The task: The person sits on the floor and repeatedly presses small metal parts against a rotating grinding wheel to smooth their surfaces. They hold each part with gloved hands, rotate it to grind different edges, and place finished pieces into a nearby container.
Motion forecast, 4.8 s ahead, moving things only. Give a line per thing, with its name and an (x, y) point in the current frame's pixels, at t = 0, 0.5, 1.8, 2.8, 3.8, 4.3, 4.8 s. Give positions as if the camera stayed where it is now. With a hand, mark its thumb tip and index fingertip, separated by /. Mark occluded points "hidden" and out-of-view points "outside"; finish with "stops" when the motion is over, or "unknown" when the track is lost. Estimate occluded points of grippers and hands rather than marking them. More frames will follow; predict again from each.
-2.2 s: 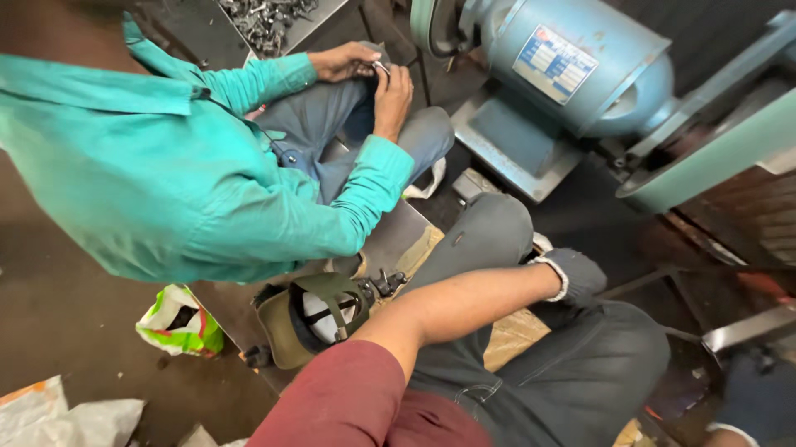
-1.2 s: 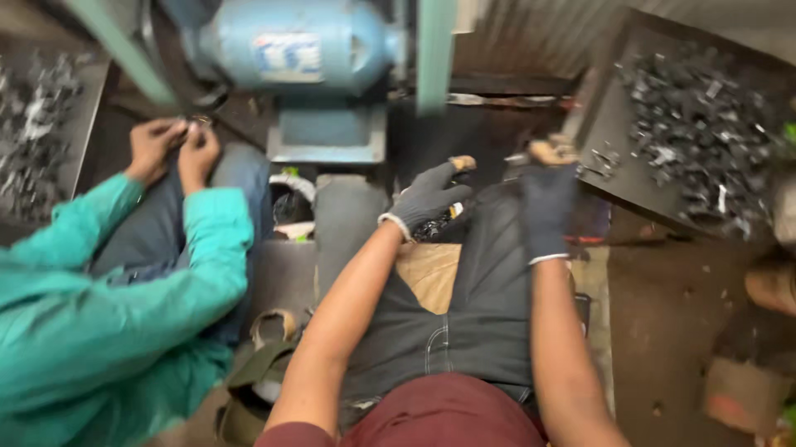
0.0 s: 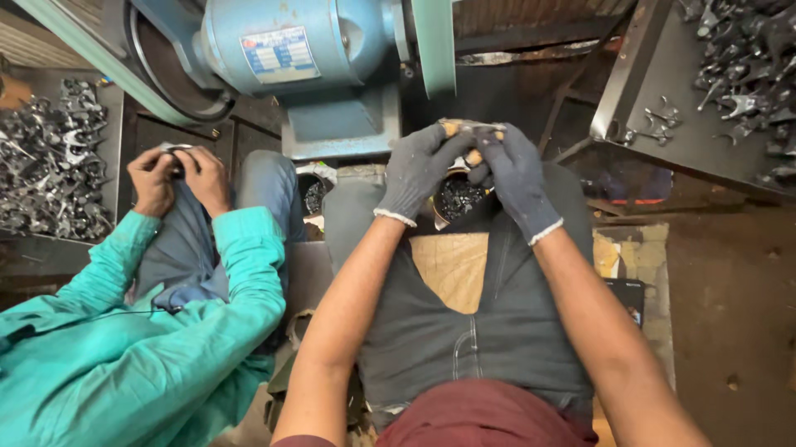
small forked metal part: (473, 129) (451, 117) (463, 114) (475, 142) (481, 138) (464, 113) (458, 117)
left hand: (464, 142)/(458, 140) (441, 119)/(434, 135) (456, 121)/(452, 133) (456, 151)/(449, 152) (463, 151)/(452, 154) (456, 123)/(447, 144) (452, 128)/(444, 144)
right hand: (486, 145)/(476, 142) (461, 122)/(458, 123) (473, 118)/(471, 114) (479, 154)/(486, 143) (483, 148)/(480, 139) (471, 118)/(465, 119) (465, 120)/(464, 120)

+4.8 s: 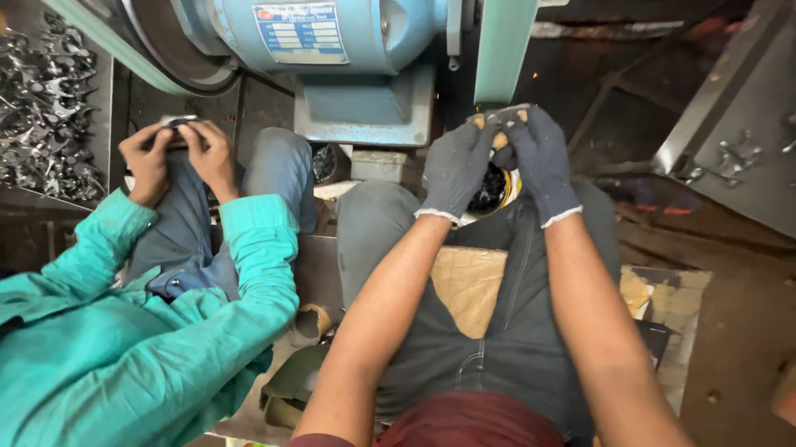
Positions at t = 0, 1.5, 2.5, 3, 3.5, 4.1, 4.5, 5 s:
small forked metal part: (694, 173) (694, 147) (520, 184) (516, 187) (513, 189) (507, 167) (483, 124) (499, 111)
left hand: (494, 129)/(480, 144) (503, 184)/(504, 171) (512, 195)/(506, 160) (507, 197)/(509, 184) (502, 197)/(505, 185) (500, 178)/(496, 169) (481, 130)/(471, 139) (493, 117)/(485, 119)
right hand: (511, 122)/(508, 121) (686, 131)/(694, 120) (525, 199)/(547, 161) (531, 196)/(540, 179) (519, 209)/(528, 198) (519, 187)/(523, 182) (498, 133)/(494, 133) (511, 119)/(507, 113)

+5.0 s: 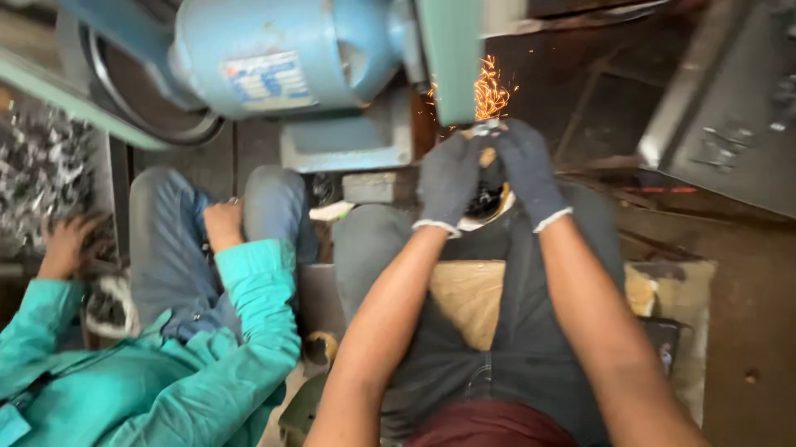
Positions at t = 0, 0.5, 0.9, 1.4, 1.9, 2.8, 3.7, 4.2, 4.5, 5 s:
small forked metal part: (716, 156) (721, 139) (632, 152) (514, 189) (467, 140) hidden hidden hidden hidden hidden
small forked metal part: (731, 135) (731, 135) (731, 135) (731, 135) (731, 135) (720, 93) (493, 178) (475, 158) (469, 133) (482, 132)
left hand: (477, 137)/(471, 138) (480, 188)/(470, 182) (527, 197)/(517, 189) (498, 187)/(506, 180) (465, 145)/(455, 154) (473, 166)/(456, 173) (487, 185)/(490, 182) (470, 162)/(457, 170) (465, 139)/(458, 149) (474, 145)/(477, 151)
right hand: (497, 136)/(492, 129) (708, 160)/(732, 142) (622, 164)/(671, 132) (515, 198)/(516, 186) (484, 148)/(482, 145) (698, 110)/(742, 89) (502, 181)/(511, 172) (488, 170)/(489, 174) (485, 137)/(483, 131) (498, 146)/(496, 134)

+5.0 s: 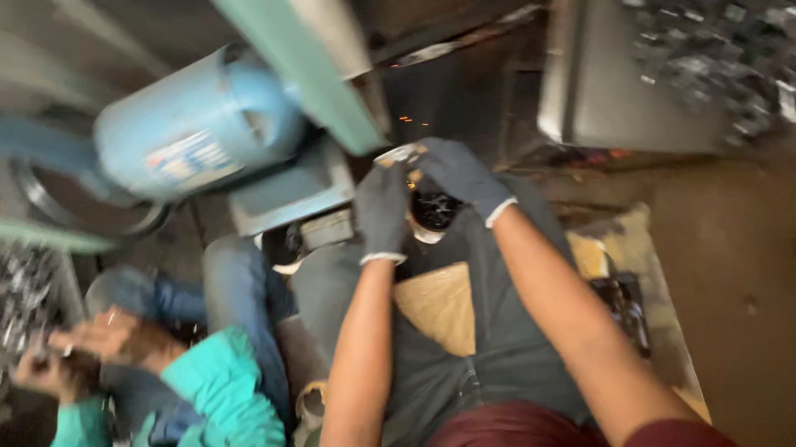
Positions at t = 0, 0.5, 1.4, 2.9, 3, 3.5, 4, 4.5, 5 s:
small forked metal part: hidden hidden (464, 181) (417, 179) (410, 173) (396, 147) (405, 156) hidden hidden
small forked metal part: hidden hidden (607, 109) (607, 109) (607, 109) (607, 109) (607, 109) (613, 98) (425, 196)
left hand: (395, 168)/(402, 172) (433, 188)/(421, 195) (447, 201)/(440, 168) (411, 186)/(410, 192) (403, 183)/(401, 187) (392, 153)/(389, 164) (395, 163)/(392, 174) (447, 180)/(438, 182) (427, 199)/(428, 196)
right hand: (419, 163)/(416, 153) outside (468, 195)/(478, 152) (434, 185)/(430, 182) (429, 179)/(428, 179) (409, 147)/(407, 150) (438, 153)/(441, 142) (593, 108)/(620, 88) (437, 212)/(430, 185)

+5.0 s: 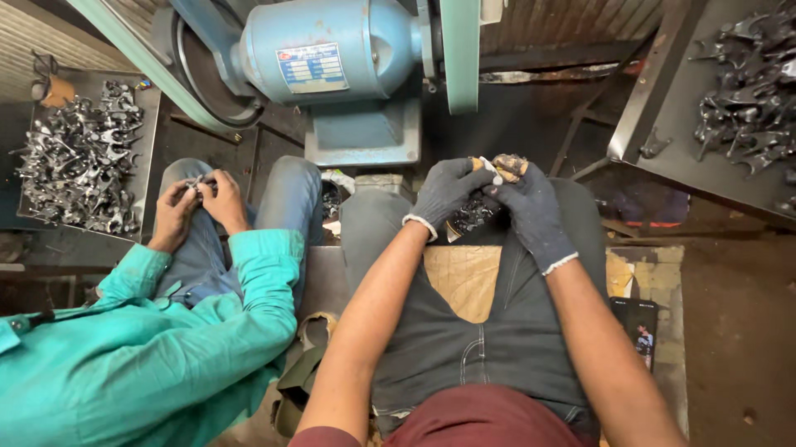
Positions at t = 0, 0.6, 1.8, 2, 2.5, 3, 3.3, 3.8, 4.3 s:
small forked metal part: (490, 169) (467, 149) hidden hidden hidden hidden hidden hidden hidden
small forked metal part: (654, 145) (654, 145) (670, 135) (663, 137) (486, 169) (476, 151) (471, 127) (475, 136) hidden
left hand: (492, 171)/(490, 174) (468, 155)/(457, 163) (476, 167)/(461, 174) (504, 168)/(494, 172) (489, 172)/(494, 174) (473, 152)/(461, 161) (469, 133)/(460, 150) (470, 146)/(462, 154) (502, 172)/(492, 175)
right hand: (495, 187)/(496, 164) (481, 159)/(483, 163) (641, 139)/(678, 135) (646, 148)/(680, 136) (493, 181)/(503, 155) (483, 161)/(488, 164) (484, 133)/(480, 137) (487, 150)/(488, 142) (704, 139)/(739, 123)

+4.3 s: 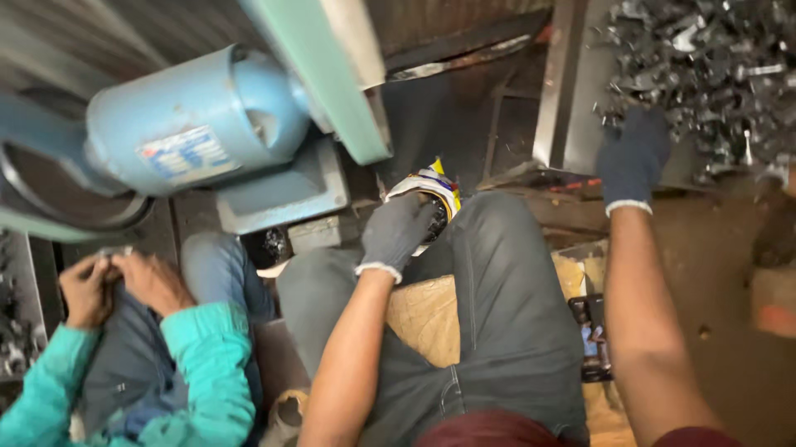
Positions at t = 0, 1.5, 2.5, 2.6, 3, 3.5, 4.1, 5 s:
small forked metal part: (613, 119) (389, 164) hidden hidden hidden hidden hidden hidden
small forked metal part: hidden (593, 129) (600, 124) (598, 129) (600, 139) (534, 174) (440, 225) (412, 197)
left hand: (432, 205)/(423, 206) (389, 176)/(383, 182) (424, 208)/(414, 212) (436, 208)/(431, 207) (442, 228)/(440, 222) (435, 234)/(432, 231) (442, 223)/(437, 202) (406, 206)/(400, 210)
right hand: (612, 122)/(639, 102) (406, 170)/(404, 168) (594, 131)/(619, 114) (588, 136)/(616, 116) (589, 140)/(603, 126) (583, 114)/(601, 104) (444, 211)/(450, 188) (431, 202)/(429, 201)

